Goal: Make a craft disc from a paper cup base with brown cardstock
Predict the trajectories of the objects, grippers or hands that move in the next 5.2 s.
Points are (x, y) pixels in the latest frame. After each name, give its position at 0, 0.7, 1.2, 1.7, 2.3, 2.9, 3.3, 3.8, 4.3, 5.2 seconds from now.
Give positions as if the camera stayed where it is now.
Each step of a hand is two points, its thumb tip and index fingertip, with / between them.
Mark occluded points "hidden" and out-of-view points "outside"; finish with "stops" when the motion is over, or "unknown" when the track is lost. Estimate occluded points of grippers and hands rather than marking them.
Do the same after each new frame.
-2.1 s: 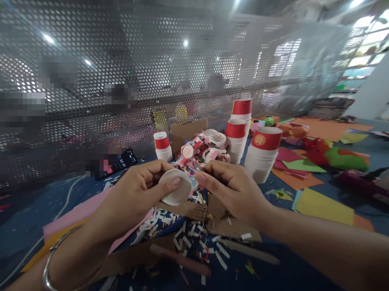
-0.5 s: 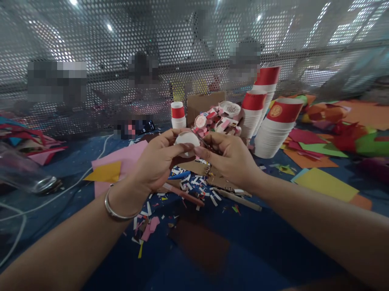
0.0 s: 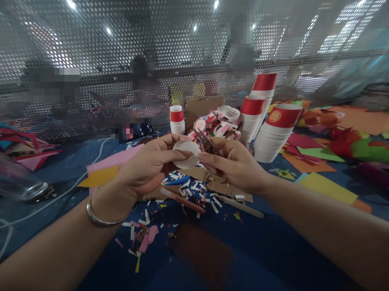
larger white paper cup base: (187, 154) (195, 163) (197, 173) (193, 158) (194, 158) (197, 162) (197, 163) (195, 164) (195, 167) (189, 166)
small metal thread snips: (206, 142) (217, 151) (215, 154) (207, 151) (207, 152) (209, 154) (209, 154) (208, 154) (210, 156) (214, 151)
left hand: (194, 155)/(193, 143) (206, 162)/(202, 152) (213, 169)/(205, 164) (199, 148)/(189, 148) (197, 150)/(188, 147) (204, 154)/(191, 152) (204, 154)/(190, 151) (203, 153)/(192, 153) stops
right hand: (195, 157)/(205, 160) (206, 167)/(214, 172) (208, 169)/(217, 174) (207, 157)/(219, 164) (208, 159)/(216, 165) (207, 162)/(217, 167) (208, 160)/(221, 169) (208, 160)/(226, 169) (207, 160)/(225, 170) (207, 162)/(214, 163)

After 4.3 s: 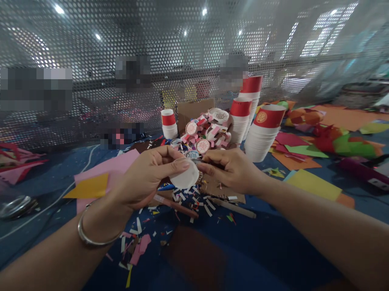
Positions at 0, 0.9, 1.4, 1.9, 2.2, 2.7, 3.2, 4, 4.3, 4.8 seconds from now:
larger white paper cup base: (184, 173) (178, 172) (145, 135) (101, 84) (161, 221) (190, 220) (181, 210) (184, 210) (187, 216) (190, 208)
small metal thread snips: (200, 161) (203, 155) (199, 174) (197, 180) (198, 179) (204, 190) hidden hidden hidden hidden
right hand: (197, 164)/(215, 173) (196, 167)/(204, 168) (194, 185)/(199, 184) (198, 191)/(196, 187) (200, 188)/(202, 187) (201, 198)/(207, 196) (200, 212)/(203, 201) (197, 206)/(200, 209) (200, 212)/(203, 219) (202, 201)/(206, 205)

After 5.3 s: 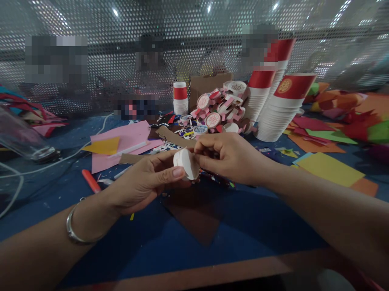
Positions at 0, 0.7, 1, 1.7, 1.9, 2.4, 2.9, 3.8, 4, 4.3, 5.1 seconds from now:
larger white paper cup base: (190, 163) (196, 193) (198, 201) stops
smaller white paper cup base: (179, 162) (166, 160) (165, 186) stops
tan corrugated cardboard strip: (129, 159) hidden hidden (151, 149) (146, 141) (171, 170) (172, 178) (170, 204) (168, 197) (166, 188) (165, 202)
left hand: (189, 171)/(196, 157) (175, 162)/(177, 145) (171, 170)/(173, 161) (156, 153)/(157, 144) (151, 139)/(151, 138) (176, 168)/(179, 163) (180, 178)/(179, 183) (185, 180)/(169, 205) (181, 175)/(168, 199) (178, 166)/(170, 187) (182, 210)/(165, 219)
right hand: (198, 160)/(200, 164) (204, 182)/(212, 184) (202, 178)/(212, 180) (205, 152)/(214, 155) (207, 145)/(213, 148) (184, 167)/(187, 164) (184, 172)/(190, 174) (176, 189)/(206, 198) (175, 181)/(201, 192) (173, 174)/(194, 188) (176, 220)/(203, 218)

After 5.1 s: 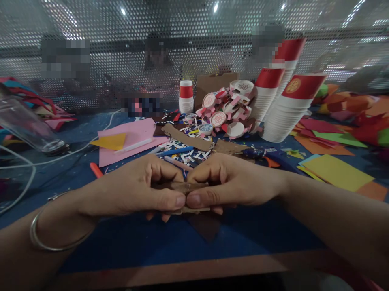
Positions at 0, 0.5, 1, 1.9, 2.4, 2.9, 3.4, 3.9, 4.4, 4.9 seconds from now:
tan corrugated cardboard strip: (176, 191) (179, 175) (173, 185) (179, 184) (179, 174) (142, 142) (154, 134) (149, 137) (144, 141) (144, 141)
small tan cardboard piece: hidden hidden hidden (202, 179) (206, 170) (211, 138) (213, 133) (197, 166) (193, 169) (185, 188)
left hand: (190, 202)/(174, 210) (191, 186)/(178, 197) (190, 206)/(180, 207) (199, 204)/(183, 214) (197, 193)/(171, 202) (162, 145)/(159, 151) (162, 138)/(167, 129) (170, 152)/(171, 142) (180, 170)/(179, 172) (171, 168)/(169, 167)
right hand: (186, 209)/(210, 210) (186, 199)/(207, 195) (190, 210)/(198, 211) (190, 204)/(209, 205) (191, 191)/(210, 197) (196, 141)/(210, 155) (201, 136)/(218, 153) (190, 168)/(195, 174) (195, 171)/(196, 171) (193, 188)/(188, 187)

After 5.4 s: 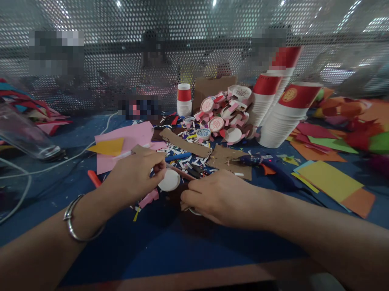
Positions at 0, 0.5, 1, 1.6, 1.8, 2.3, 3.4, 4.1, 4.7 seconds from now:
larger white paper cup base: (196, 210) (196, 210) (204, 199) (209, 209) (210, 209) (209, 208) stops
smaller white paper cup base: (169, 180) (170, 185) (171, 189) (169, 205) (168, 199) (162, 189) hidden (157, 187) (157, 187)
small metal thread snips: (209, 179) (209, 179) (209, 179) (209, 179) (209, 179) (209, 179) (209, 179) (216, 181) (217, 182)
dark brown cardstock: (185, 213) (185, 213) (185, 213) (186, 238) (187, 238) (187, 238) (169, 201) (166, 154) (169, 159)
left hand: (164, 169)/(161, 173) (182, 194)/(183, 186) (184, 199)/(180, 188) (186, 186)/(180, 190) (182, 207)/(182, 185) (171, 176)/(171, 167) (177, 174)/(179, 171) (164, 147)/(161, 150) (165, 147)/(164, 148)
right hand: (193, 202)/(189, 203) (204, 191)/(204, 194) (218, 206)/(214, 209) (221, 207)/(213, 208) (221, 208)/(216, 210) (220, 206)/(214, 207) (217, 181)/(207, 175) (231, 177)/(232, 178) (225, 188)/(226, 192)

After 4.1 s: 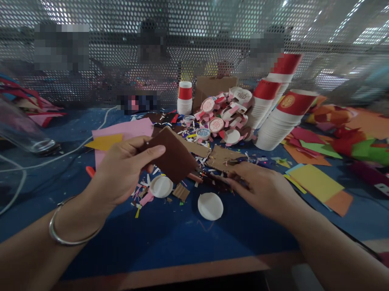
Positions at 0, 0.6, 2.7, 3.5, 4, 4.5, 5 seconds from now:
small metal thread snips: (214, 180) (215, 181) (222, 165) (227, 163) (231, 158) (238, 152) (226, 161)
dark brown cardstock: (172, 155) (174, 160) (205, 182) (211, 181) (201, 167) (204, 165) (191, 169)
left hand: (169, 148)/(165, 150) (170, 148)/(168, 148) (187, 163)/(184, 169) (174, 148)/(174, 150) (187, 163)/(177, 165) (193, 167)/(182, 167) (203, 176)/(204, 167)
right hand: (229, 177)/(230, 178) (224, 188)/(224, 191) (213, 177)/(216, 184) (219, 174)/(220, 181) (221, 167)/(227, 175) (223, 163)/(228, 168) (215, 172)/(224, 181)

